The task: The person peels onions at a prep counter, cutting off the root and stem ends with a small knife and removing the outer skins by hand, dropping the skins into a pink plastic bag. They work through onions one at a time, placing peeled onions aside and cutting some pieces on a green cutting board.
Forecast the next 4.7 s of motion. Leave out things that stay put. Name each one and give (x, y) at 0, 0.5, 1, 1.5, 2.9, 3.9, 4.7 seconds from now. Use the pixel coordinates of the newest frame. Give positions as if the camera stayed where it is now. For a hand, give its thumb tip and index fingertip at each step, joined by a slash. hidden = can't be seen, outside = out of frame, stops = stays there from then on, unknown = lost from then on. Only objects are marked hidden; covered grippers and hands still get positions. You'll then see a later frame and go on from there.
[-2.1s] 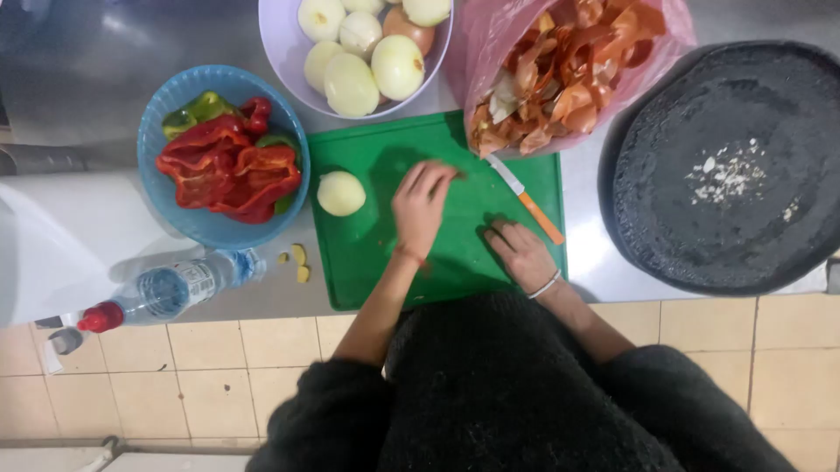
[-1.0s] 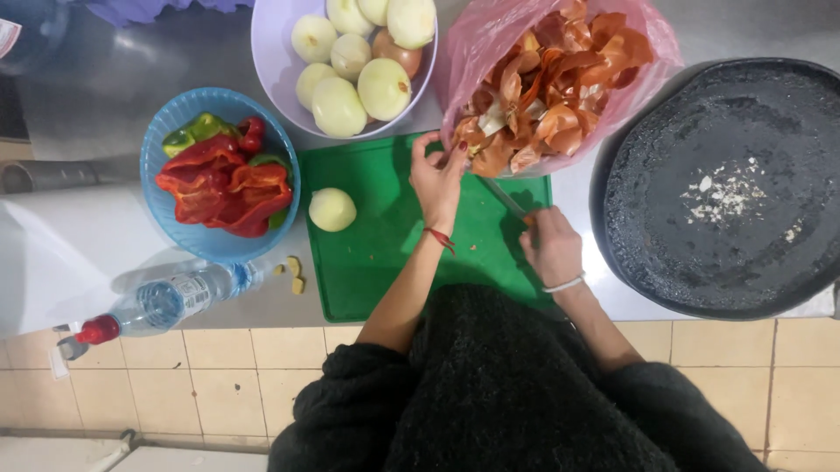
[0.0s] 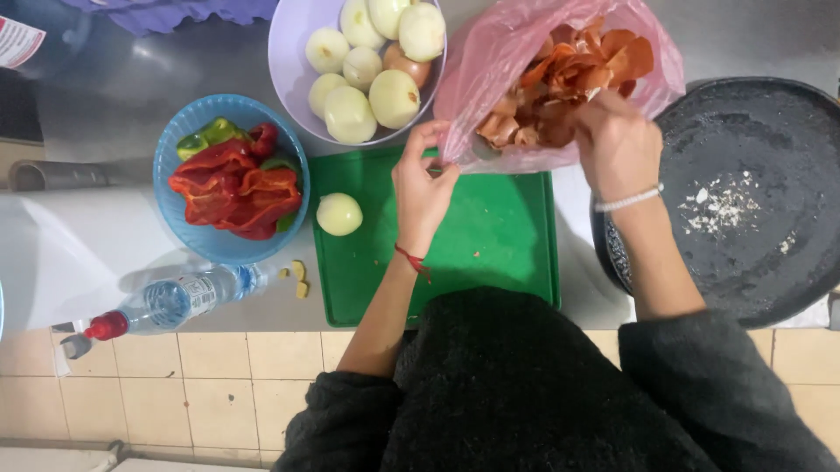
small knife with orange handle: (593, 163) (643, 122) (599, 151) (484, 232) (478, 226) stops
pink plastic bag of onion skins: (559, 79) (558, 79) (548, 86) (524, 71) stops
peeled onion: (339, 214) (339, 214) (339, 214) (339, 214) (339, 214) (339, 214) (306, 147)
peeled onion with brown spot: (394, 98) (394, 98) (394, 98) (370, 85) outside stops
large peeled onion: (349, 114) (349, 114) (349, 114) hidden (287, 54) (267, 43) (267, 43)
left hand: (451, 161)/(444, 123) (454, 172)/(451, 133) (445, 194)/(431, 157) (381, 100)/(360, 60) (306, 74)/(258, 23) (338, 95)/(318, 68) (324, 151)/(307, 125)
right hand: (577, 118)/(576, 117) (581, 114)/(584, 118) (615, 172)/(608, 162) (497, 243)/(492, 233) (490, 241)/(481, 221) stops

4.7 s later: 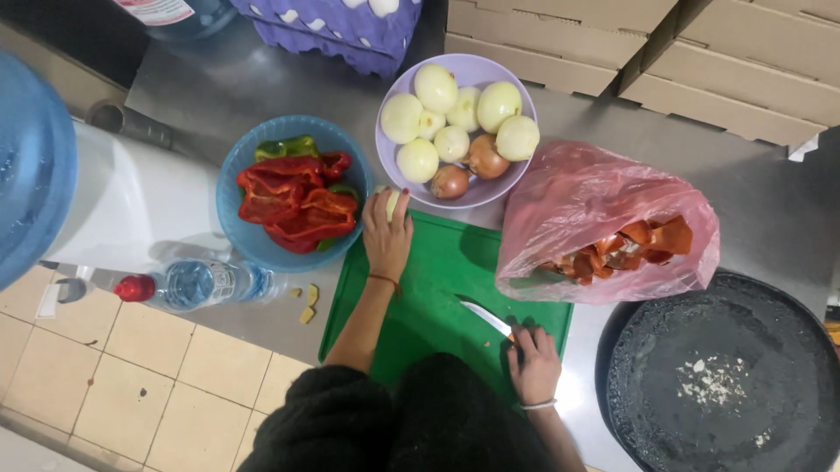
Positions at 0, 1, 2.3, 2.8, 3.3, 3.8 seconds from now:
peeled onion: (391, 205) (404, 207) (452, 127) stops
large brown unpeeled onion: (487, 156) (487, 156) (503, 160) (497, 168) (451, 241) (439, 324)
left hand: (405, 214)/(407, 190) (416, 226)/(405, 187) (511, 175)/(494, 130) (511, 182)/(486, 161) (462, 261)/(454, 219) (470, 210)/(489, 185)

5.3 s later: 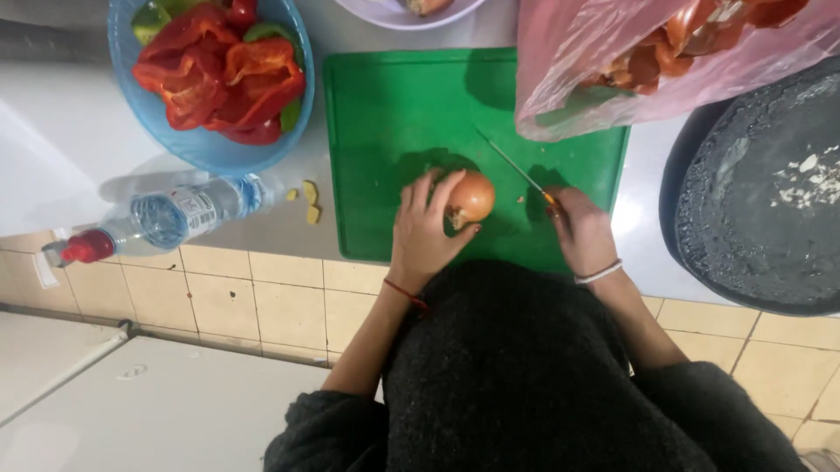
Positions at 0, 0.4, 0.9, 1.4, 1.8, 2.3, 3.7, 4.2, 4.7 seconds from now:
small knife with orange handle: (545, 195) (522, 216) (526, 212) (521, 212) (528, 208) (531, 212) outside stops
large brown unpeeled onion: (469, 197) (467, 194) (471, 197) (462, 214) stops
long yellow food piece: (310, 191) (310, 191) (310, 191) (310, 191) (310, 191) (310, 191) (310, 191) (292, 224) (270, 181)
tiny yellow food piece: (291, 194) (291, 194) (291, 194) (291, 194) (291, 194) (291, 194) (306, 246) hidden hidden
left hand: (477, 227)/(462, 173) (475, 220)/(461, 168) (464, 219)/(487, 186) (307, 210)/(295, 192) (294, 209)/(273, 200) outside (303, 255)/(285, 238) (302, 233)/(278, 214) (270, 194)/(266, 187)
right hand: (555, 211)/(551, 192) (535, 232)/(529, 216) (536, 226)/(532, 215) (531, 224)/(529, 208) (538, 219)/(536, 202) (548, 217)/(545, 198) outside (457, 2)/outside (374, 340)/(375, 324)

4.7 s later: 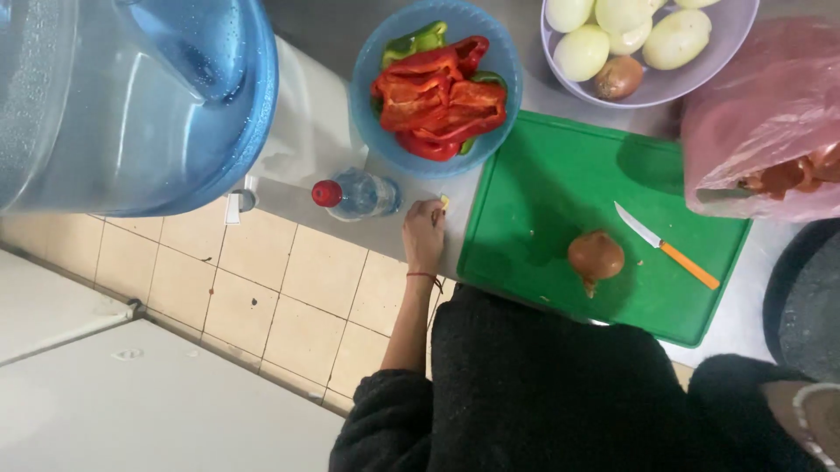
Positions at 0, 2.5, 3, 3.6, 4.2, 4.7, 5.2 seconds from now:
small knife with orange handle: (661, 244) (678, 243) (669, 236) (674, 267) (641, 281) (642, 277) (623, 263)
large brown unpeeled onion: (596, 256) (596, 256) (596, 256) (612, 254) (596, 247) (580, 234) (578, 232)
right hand: (736, 287)/(767, 266) (707, 274)/(720, 260) (684, 266)/(698, 247) (673, 288)/(683, 278) (641, 293)/(646, 284) (643, 287)/(635, 277) (633, 278)/(627, 269)

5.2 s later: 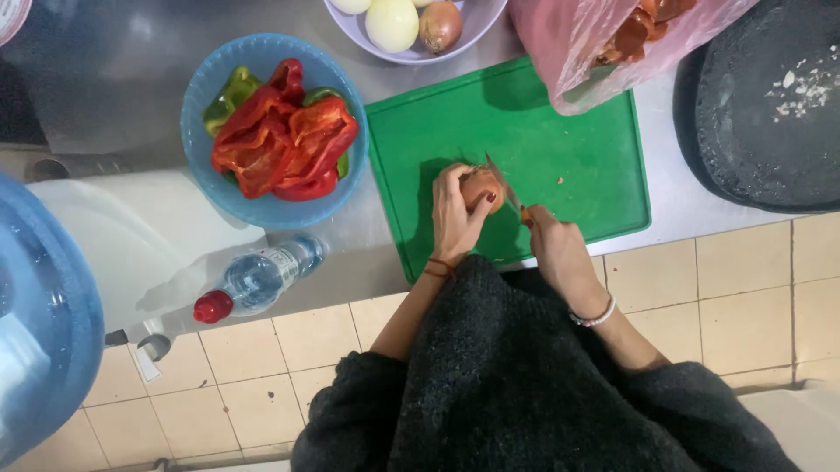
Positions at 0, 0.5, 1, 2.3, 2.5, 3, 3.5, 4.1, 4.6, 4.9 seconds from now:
small knife with orange handle: (521, 211) (506, 203) (518, 216) (508, 208) (505, 208) (509, 220) (498, 204) (511, 223) (524, 255) (544, 215)
large brown unpeeled onion: (480, 191) (482, 191) (485, 192) (469, 183) (469, 182) (470, 189) (468, 178) (476, 176) (475, 173) (470, 185)
left hand: (490, 195)/(470, 168) (488, 190)/(469, 173) (491, 187)/(474, 172) (473, 164)/(454, 162) (482, 167)/(459, 158) (478, 164)/(458, 161) (465, 161)/(453, 164) (468, 159)/(457, 159) (473, 157)/(462, 150) (477, 168)/(464, 160)
right hand: (536, 221)/(527, 215) (519, 219)/(517, 212) (529, 225)/(526, 221) (518, 222)/(515, 217) (513, 223)/(510, 219) (517, 231)/(510, 225) (507, 222)/(503, 214) (517, 235)/(510, 229) (541, 264)/(531, 259) (558, 226)/(549, 207)

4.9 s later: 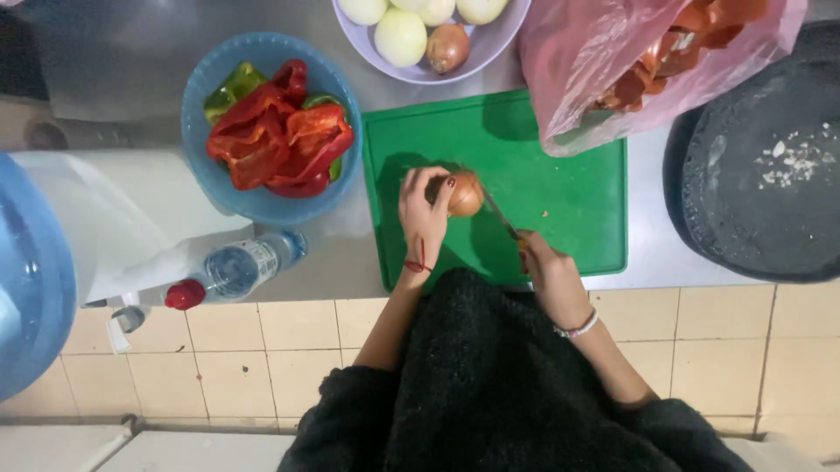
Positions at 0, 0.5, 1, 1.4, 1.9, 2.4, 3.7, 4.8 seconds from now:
small knife with orange handle: (516, 237) (497, 206) (490, 184) (493, 181) (491, 168) (497, 176) (503, 213) (525, 237)
large brown unpeeled onion: (458, 194) (468, 190) (469, 190) (469, 184) (476, 191) (472, 182) stops
left hand: (457, 181)/(447, 171) (478, 199)/(461, 168) (483, 190)/(467, 168) (479, 185)/(462, 164) (489, 194)/(474, 174) (484, 185)/(470, 164) (468, 168)/(454, 156) (466, 170)/(452, 158)
right hand: (528, 251)/(522, 230) (505, 220)/(503, 210) (511, 203)/(501, 192) (511, 191)/(504, 186) (510, 185)/(506, 181) (509, 193)/(507, 189) (513, 227)/(509, 223) (534, 243)/(527, 236)

